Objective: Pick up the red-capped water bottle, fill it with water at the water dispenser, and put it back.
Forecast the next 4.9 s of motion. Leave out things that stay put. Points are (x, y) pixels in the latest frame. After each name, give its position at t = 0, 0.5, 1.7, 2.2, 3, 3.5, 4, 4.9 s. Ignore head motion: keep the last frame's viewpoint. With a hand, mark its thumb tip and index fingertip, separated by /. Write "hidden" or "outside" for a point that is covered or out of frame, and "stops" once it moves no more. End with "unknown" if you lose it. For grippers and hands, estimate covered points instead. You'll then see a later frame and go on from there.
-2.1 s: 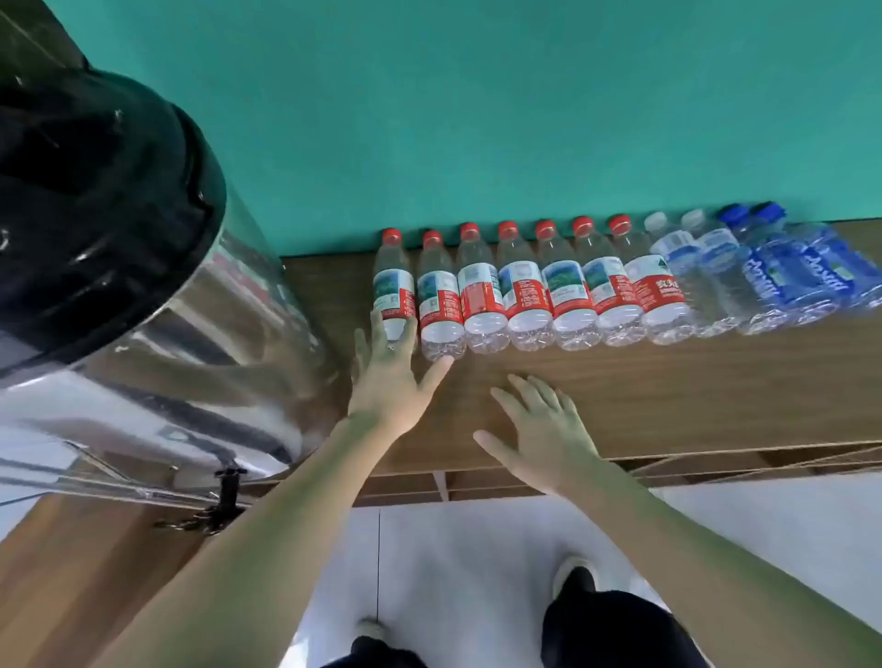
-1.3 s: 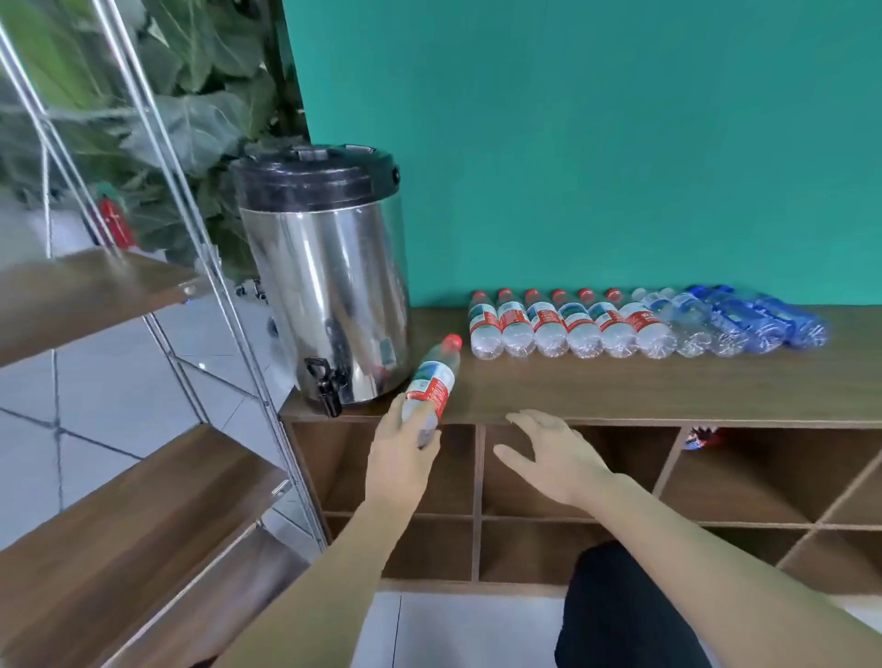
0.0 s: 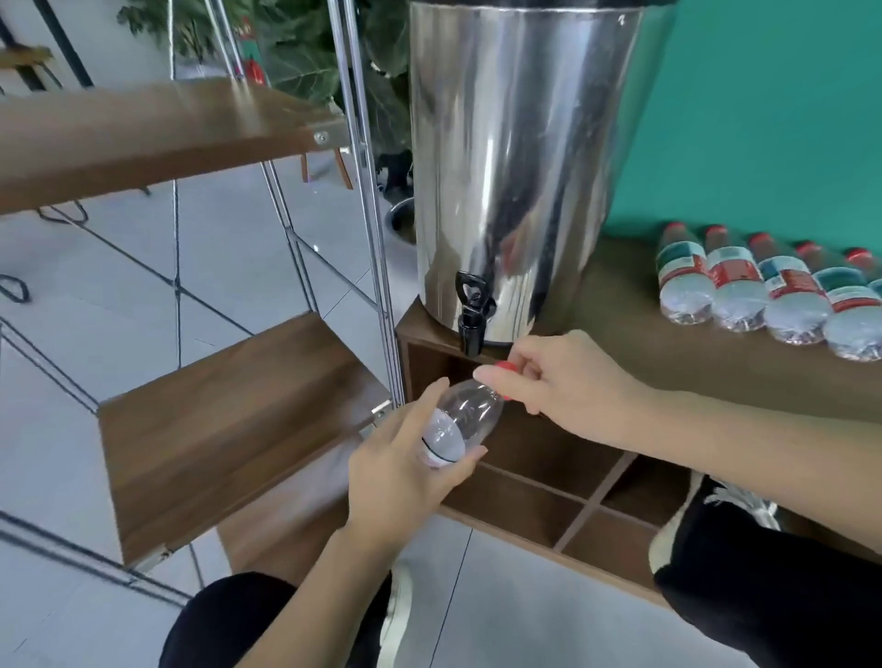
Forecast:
clear water bottle with red label: (455, 427) (453, 472) (446, 456) (450, 425) (450, 411) (456, 412) stops
red bottle cap: (506, 370) (509, 417) (546, 363) hidden hidden (546, 362) stops
black dispenser tap lever: (473, 291) (473, 291) (473, 291) (472, 297) (452, 340) stops
left hand: (478, 443)/(437, 378) (479, 502)/(474, 428) (479, 472)/(443, 426) (485, 439)/(439, 397) (486, 414)/(442, 374) (492, 412)/(450, 378) stops
right hand: (479, 366)/(512, 385) (499, 421)/(498, 422) (528, 377)/(551, 358) (474, 320)/(480, 288) (451, 355)/(458, 328) (540, 363)/(555, 346) (532, 365)/(549, 359) (534, 366)/(549, 355)

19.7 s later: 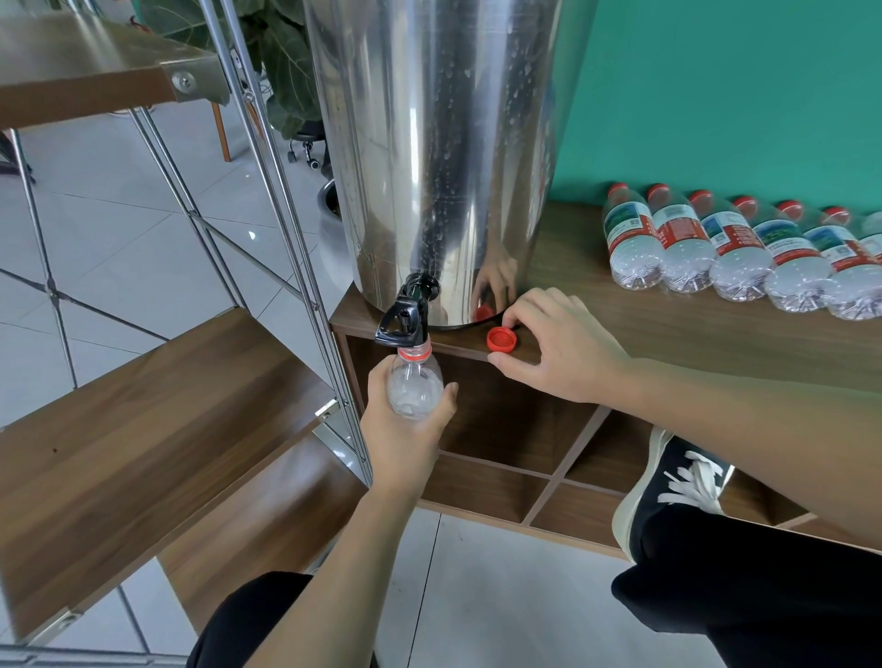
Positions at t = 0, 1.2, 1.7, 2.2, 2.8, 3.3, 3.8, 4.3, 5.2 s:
black dispenser tap lever: (400, 324) (400, 324) (400, 324) (400, 324) (401, 321) (398, 324) (397, 323) (391, 318) (391, 279)
right hand: (493, 355)/(506, 330) (492, 355)/(506, 331) (496, 353)/(510, 328) (452, 319)/(466, 282) (401, 343)/(400, 318) (406, 343)/(404, 312) (404, 340)/(405, 308) (403, 334)/(411, 307) (471, 254)/(470, 286)

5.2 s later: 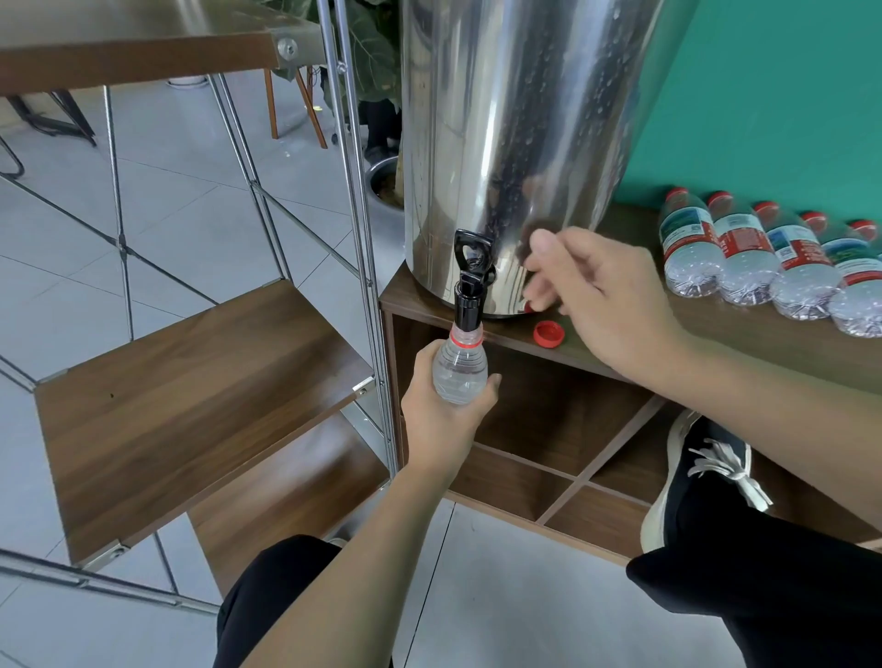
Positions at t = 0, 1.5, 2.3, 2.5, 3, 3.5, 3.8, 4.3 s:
clear water bottle with red label: (460, 380) (470, 429) (475, 456) (475, 457) (482, 437) (484, 419) (560, 336) (670, 250)
red bottle cap: (549, 333) (494, 367) (507, 393) (506, 394) (512, 383) (507, 362) (581, 233) (719, 141)
left hand: (497, 378)/(456, 342) (517, 434)/(477, 382) (524, 455)/(493, 401) (522, 455)/(492, 404) (530, 446)/(491, 390) (532, 424)/(486, 378) (621, 323)/(568, 280) (744, 228)/(679, 190)
right hand: (542, 239)/(532, 272) (494, 393)/(463, 347) (497, 419)/(500, 385) (493, 416)/(481, 383) (494, 396)/(511, 383) (559, 344)/(559, 353) (634, 378)/(632, 355) (683, 387)/(671, 349)

